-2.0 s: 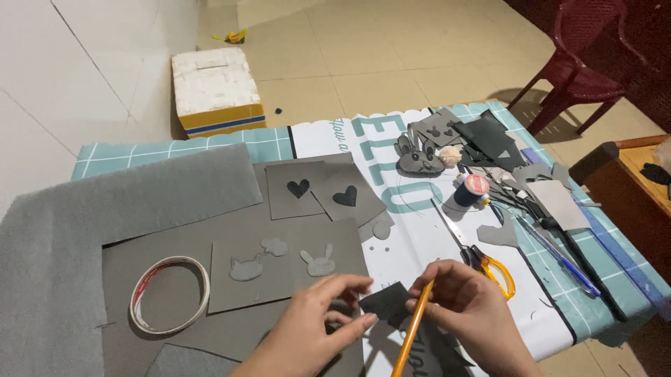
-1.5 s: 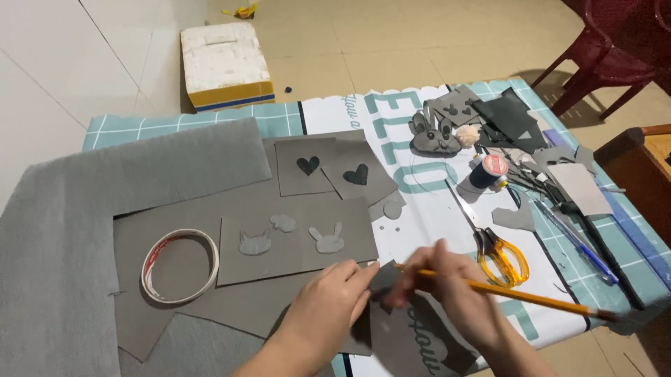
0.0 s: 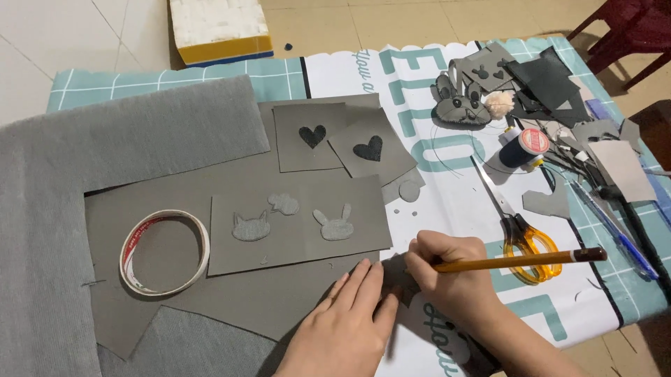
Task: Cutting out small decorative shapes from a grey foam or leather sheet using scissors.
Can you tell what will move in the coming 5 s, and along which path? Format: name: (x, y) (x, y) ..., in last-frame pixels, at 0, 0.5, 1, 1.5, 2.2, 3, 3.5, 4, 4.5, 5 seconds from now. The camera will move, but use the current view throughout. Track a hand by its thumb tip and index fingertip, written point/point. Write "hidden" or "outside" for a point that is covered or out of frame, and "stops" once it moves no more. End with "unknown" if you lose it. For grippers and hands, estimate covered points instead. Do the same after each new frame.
orange pencil: (505, 262) (498, 251) (502, 256) (507, 264) (528, 272) (525, 279) (524, 281) (520, 277) (541, 281) (490, 249)
small grey fabric scrap: (396, 274) (395, 277) (395, 276) (396, 277) (401, 273) (401, 272) (400, 272) (396, 276) (412, 277) (411, 279)
left hand: (379, 324)/(386, 297) (379, 329)/(388, 297) (379, 328)/(393, 292) (377, 325)/(393, 293) (384, 324)/(395, 292) (382, 328)/(394, 291) (384, 333)/(396, 290) (383, 328)/(394, 295) (392, 289)/(379, 288) (395, 288)/(390, 267)
right hand: (415, 256)/(437, 271) (402, 251)/(440, 265) (409, 252)/(434, 266) (413, 247)/(441, 260) (426, 248)/(457, 268) (430, 249)/(459, 264) (429, 253)/(458, 273) (414, 250)/(445, 274) (480, 217)/(494, 225) (534, 239)/(547, 239)

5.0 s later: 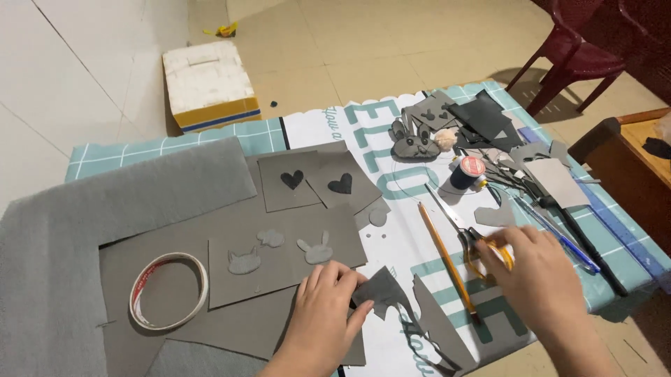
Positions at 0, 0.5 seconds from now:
right hand: (480, 247)/(493, 246) (496, 273)/(508, 269)

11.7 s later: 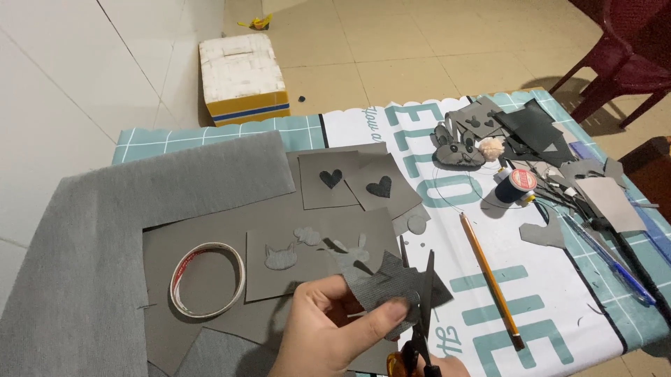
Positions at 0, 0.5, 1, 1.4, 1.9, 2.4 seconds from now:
left hand: (406, 303)/(405, 294) (406, 312)/(375, 320) (402, 308)/(370, 312) (395, 297)/(392, 297) (400, 313)/(393, 313) (392, 306)/(380, 315)

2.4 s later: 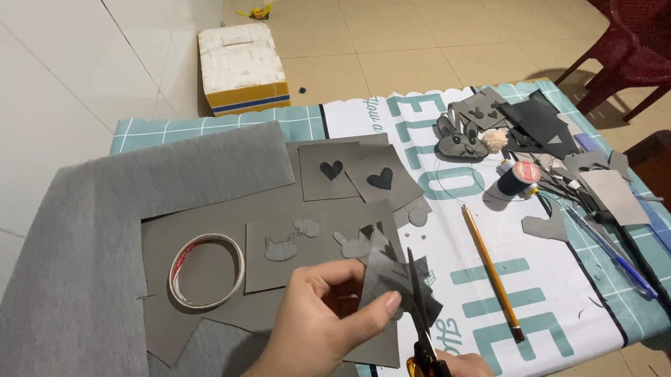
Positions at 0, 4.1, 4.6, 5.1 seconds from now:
small grey fabric scrap: (390, 281) (415, 284) stops
right hand: outside/(413, 354) (416, 364)/(404, 368) (429, 372)/(411, 367) (424, 365)/(409, 368)

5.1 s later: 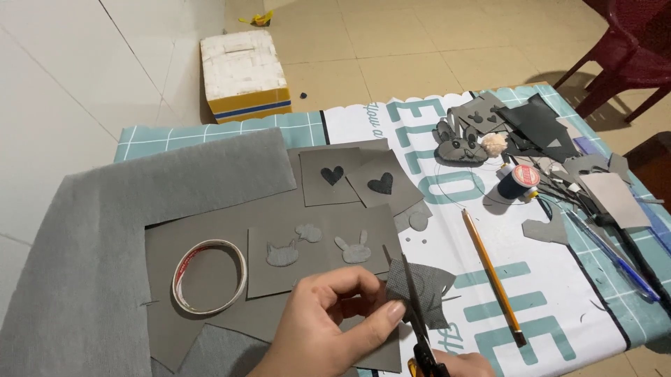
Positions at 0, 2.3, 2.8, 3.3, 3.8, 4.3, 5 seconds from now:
small grey fabric scrap: (416, 285) (407, 270) (403, 276) (395, 282) (396, 290) (397, 296) (393, 303)
left hand: (399, 304)/(382, 314) (401, 305)/(373, 305) (396, 295)/(384, 306) (391, 292)/(376, 307) (392, 297)/(375, 307) (393, 299)/(383, 299) (390, 298)/(387, 300)

